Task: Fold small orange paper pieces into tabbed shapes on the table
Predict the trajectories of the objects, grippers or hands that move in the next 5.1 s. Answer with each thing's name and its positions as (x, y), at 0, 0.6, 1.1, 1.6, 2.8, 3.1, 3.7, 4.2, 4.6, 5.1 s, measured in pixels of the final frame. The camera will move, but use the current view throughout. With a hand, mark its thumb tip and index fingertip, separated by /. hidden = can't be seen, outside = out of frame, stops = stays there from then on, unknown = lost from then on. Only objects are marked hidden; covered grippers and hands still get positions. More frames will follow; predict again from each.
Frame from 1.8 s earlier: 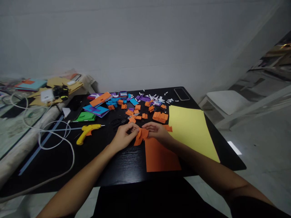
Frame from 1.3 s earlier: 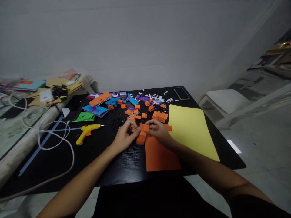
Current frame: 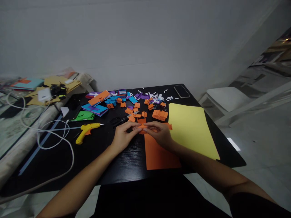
left hand: (141, 129)/(141, 125) (141, 129)/(142, 127) (142, 129)/(141, 125) (140, 128)/(140, 127) (142, 131)/(142, 126) (142, 130)/(141, 128) (141, 130)/(141, 130) stops

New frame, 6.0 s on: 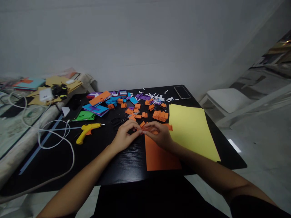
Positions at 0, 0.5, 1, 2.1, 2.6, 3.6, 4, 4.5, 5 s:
right hand: (142, 132)/(144, 128) (144, 129)/(145, 130) (143, 130)/(144, 130) (143, 130)/(143, 126) (143, 129)/(146, 124) (143, 131)/(144, 122) (144, 131)/(144, 124) stops

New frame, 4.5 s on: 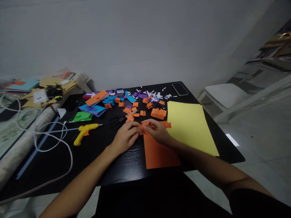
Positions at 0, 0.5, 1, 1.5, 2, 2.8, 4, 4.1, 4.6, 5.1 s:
left hand: (138, 132)/(143, 133) (138, 131)/(142, 132) (136, 128)/(138, 128) (135, 127)/(138, 128) (135, 128)/(137, 129) (134, 128)/(135, 125) (139, 127)/(138, 123) stops
right hand: (142, 127)/(142, 124) (144, 127)/(142, 122) (146, 125)/(143, 124) (142, 129)/(144, 121) (142, 132)/(143, 124) (140, 132)/(142, 128) (141, 128)/(148, 117) (140, 130)/(146, 117) (142, 130)/(142, 126) (139, 134)/(142, 132)

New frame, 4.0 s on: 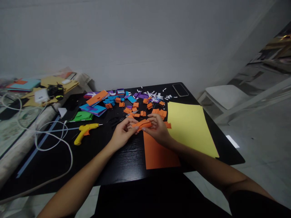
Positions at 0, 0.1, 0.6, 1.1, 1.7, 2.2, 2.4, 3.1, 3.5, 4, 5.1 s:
creased orange paper piece with tabs: (142, 125) (143, 125) (142, 130) (140, 133) (141, 132) (140, 135) (139, 134) stops
right hand: (142, 129)/(148, 118) (140, 131)/(146, 117) (143, 130)/(142, 127) (139, 135)/(142, 132) (140, 131)/(143, 132) (141, 129)/(142, 126) (142, 128)/(145, 126) (142, 129)/(142, 125) (141, 129)/(143, 125) (141, 130)/(142, 127) (143, 127)/(144, 127)

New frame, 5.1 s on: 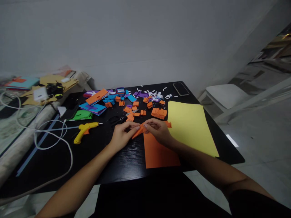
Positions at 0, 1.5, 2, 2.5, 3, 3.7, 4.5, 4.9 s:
creased orange paper piece with tabs: (139, 131) (139, 130) (139, 133) (138, 134) (137, 133) (138, 131) (139, 141) (140, 141)
left hand: (140, 128)/(140, 126) (139, 126)/(139, 128) (141, 128)/(140, 130) (141, 128)/(140, 130) (139, 126)/(138, 128) (138, 123)/(139, 126) (140, 125)/(141, 127) (136, 138)/(138, 135)

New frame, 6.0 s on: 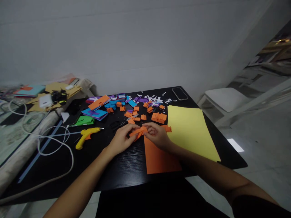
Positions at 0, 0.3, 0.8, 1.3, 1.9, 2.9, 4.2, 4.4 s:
creased orange paper piece with tabs: (139, 133) (140, 135) (142, 138) (144, 141) (145, 139) (145, 142) (144, 139) (144, 139)
left hand: (138, 134)/(140, 129) (138, 132)/(139, 132) (140, 146)/(145, 132) (139, 140)/(143, 136) stops
right hand: (143, 133)/(142, 126) (142, 133)/(142, 129) (143, 134)/(143, 131) stops

